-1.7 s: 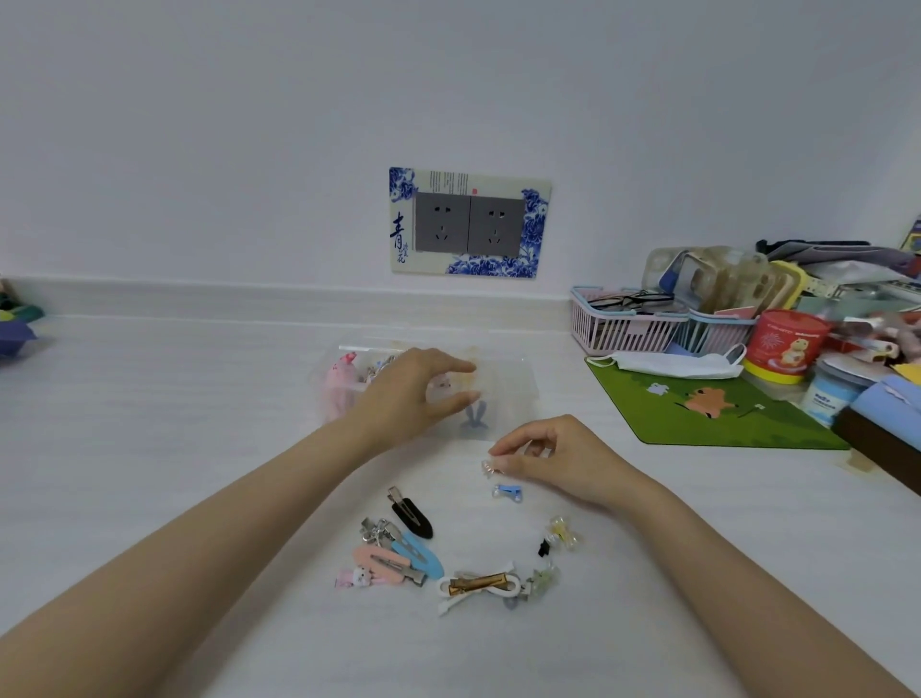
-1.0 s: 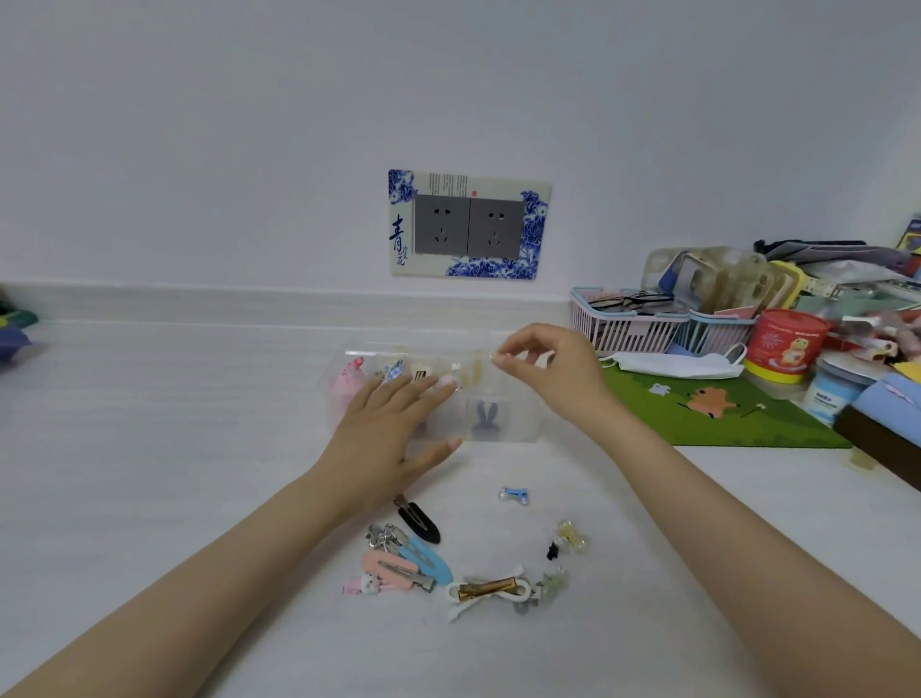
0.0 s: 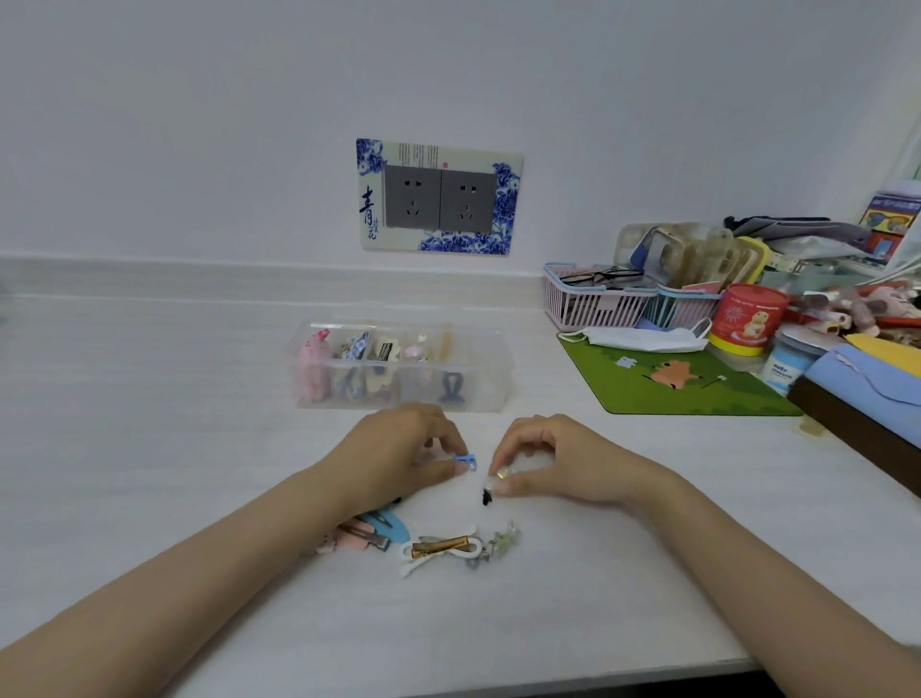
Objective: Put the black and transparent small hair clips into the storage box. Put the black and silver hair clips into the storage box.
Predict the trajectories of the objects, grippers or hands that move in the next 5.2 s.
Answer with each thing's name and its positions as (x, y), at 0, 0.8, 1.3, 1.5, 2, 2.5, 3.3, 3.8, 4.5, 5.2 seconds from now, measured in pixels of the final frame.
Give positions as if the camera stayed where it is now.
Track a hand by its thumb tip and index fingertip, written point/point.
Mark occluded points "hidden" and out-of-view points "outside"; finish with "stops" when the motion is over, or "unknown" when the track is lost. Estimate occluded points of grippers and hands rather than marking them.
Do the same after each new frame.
small yellow translucent hair clip: (502, 474) (487, 443) (484, 426) hidden hidden hidden hidden hidden hidden hidden
small black hair clip with clear bead: (486, 495) (486, 495) (486, 495) (486, 495) (486, 495) (445, 459) (457, 332) (454, 357) hidden hidden
pale green translucent hair clip: (502, 541) (502, 541) (502, 541) (502, 541) (502, 541) (493, 544) (474, 434) (474, 439) hidden hidden
long black hair clip: (364, 475) (364, 475) (364, 475) (364, 475) (364, 475) (364, 475) (364, 475) (364, 475) (364, 475) (368, 440)
left hand: (469, 463)/(468, 451) (456, 346)/(446, 349) (419, 413)/(425, 351) (416, 419)/(420, 351) (433, 425)/(438, 363) (451, 462)/(471, 448) (465, 340)/(464, 325) (385, 393)/(381, 339) (373, 409)/(383, 354) (376, 447)/(367, 442)
right hand: (491, 489)/(491, 475) (483, 422)/(481, 421) (475, 430)/(481, 423) (468, 339)/(472, 336) (485, 396)/(480, 395) (495, 550)/(492, 529) (468, 442)/(467, 417) (468, 443)/(469, 432) (451, 338)/(454, 331) (406, 432)/(401, 418)

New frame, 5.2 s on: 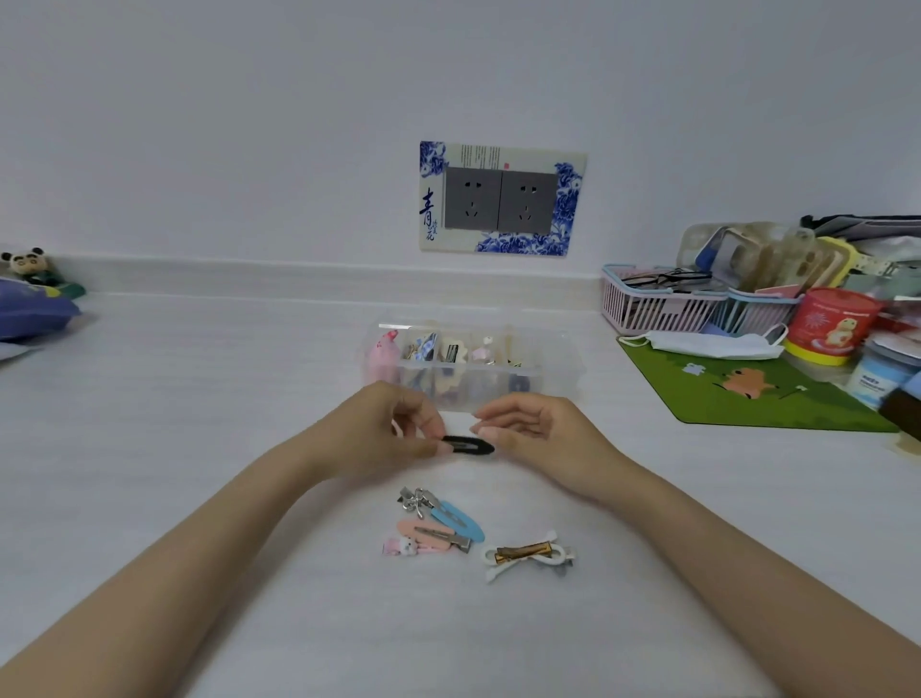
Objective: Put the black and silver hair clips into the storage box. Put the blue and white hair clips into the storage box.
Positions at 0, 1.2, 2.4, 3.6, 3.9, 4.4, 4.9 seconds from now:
ornate silver hair clip: (413, 502) (422, 505) (566, 345) hidden hidden hidden hidden
long light blue hair clip: (456, 521) (456, 521) (497, 456) (589, 318) hidden hidden hidden
white bow hair clip with gold clasp: (524, 553) (524, 553) (524, 553) (524, 553) (524, 553) (506, 428) (573, 329)
left hand: (450, 449)/(442, 443) (437, 508)/(435, 486) (479, 447)/(479, 436) (520, 455)/(519, 433) (540, 548)/(532, 506) (506, 443)/(501, 455) (534, 493)/(537, 470)
right hand: (481, 435)/(475, 420) (499, 439)/(490, 439) (563, 325)/(560, 316) (583, 312)/(581, 301) (561, 337)/(549, 322) (515, 428)/(502, 420) (578, 314)/(577, 307)

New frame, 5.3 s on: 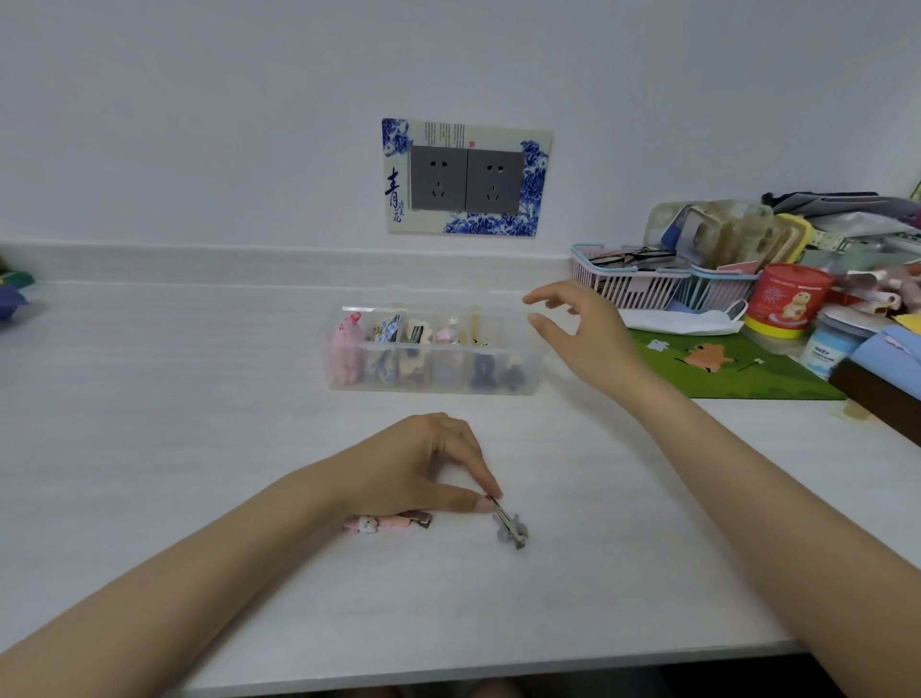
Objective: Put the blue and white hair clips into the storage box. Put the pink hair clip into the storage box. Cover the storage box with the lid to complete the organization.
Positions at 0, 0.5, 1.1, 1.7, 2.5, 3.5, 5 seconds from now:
metal alligator clip with grey ornament: (509, 527) (474, 426) (530, 320) hidden hidden hidden hidden
pink hair clip with white bunny: (366, 524) (366, 524) (366, 524) (377, 533) (479, 404) hidden hidden
peach pink oval hair clip: (403, 520) (403, 520) (403, 520) (403, 520) (403, 520) (486, 434) hidden
left hand: (497, 505)/(504, 491) (446, 432)/(447, 442) (435, 410)/(441, 388) (395, 538)/(404, 492) (489, 413)/(478, 409) (477, 444)/(473, 430) (443, 359)/(434, 314)
right hand: (532, 315)/(524, 303) (477, 435)/(469, 422) (525, 318)/(519, 318) (450, 434)/(445, 431) (507, 411)/(501, 406) (524, 294)/(517, 315) (523, 308)/(518, 298)

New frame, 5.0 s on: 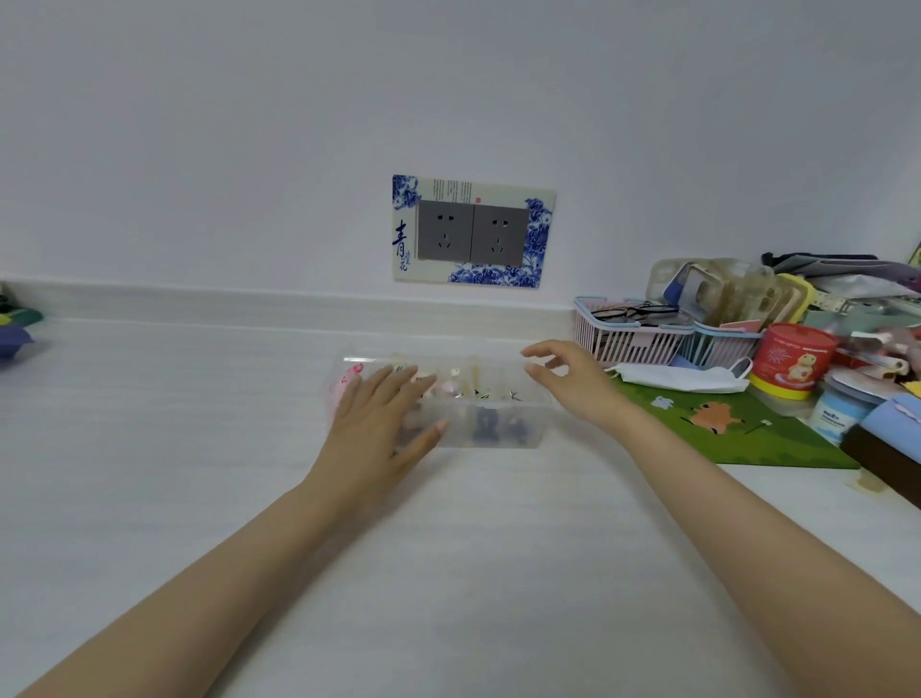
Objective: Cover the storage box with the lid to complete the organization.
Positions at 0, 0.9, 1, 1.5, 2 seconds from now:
clear storage box lid with yellow handle: (443, 350) (438, 330) (440, 350) (439, 372) (457, 362)
left hand: (442, 421)/(436, 372) (358, 292)/(360, 324) (367, 338)/(359, 344) (364, 370)/(360, 342) (446, 436)/(426, 369)
right hand: (526, 365)/(521, 354) (539, 312)/(525, 332) (531, 349)/(526, 354) (526, 384)/(515, 370) (487, 443)/(494, 373)

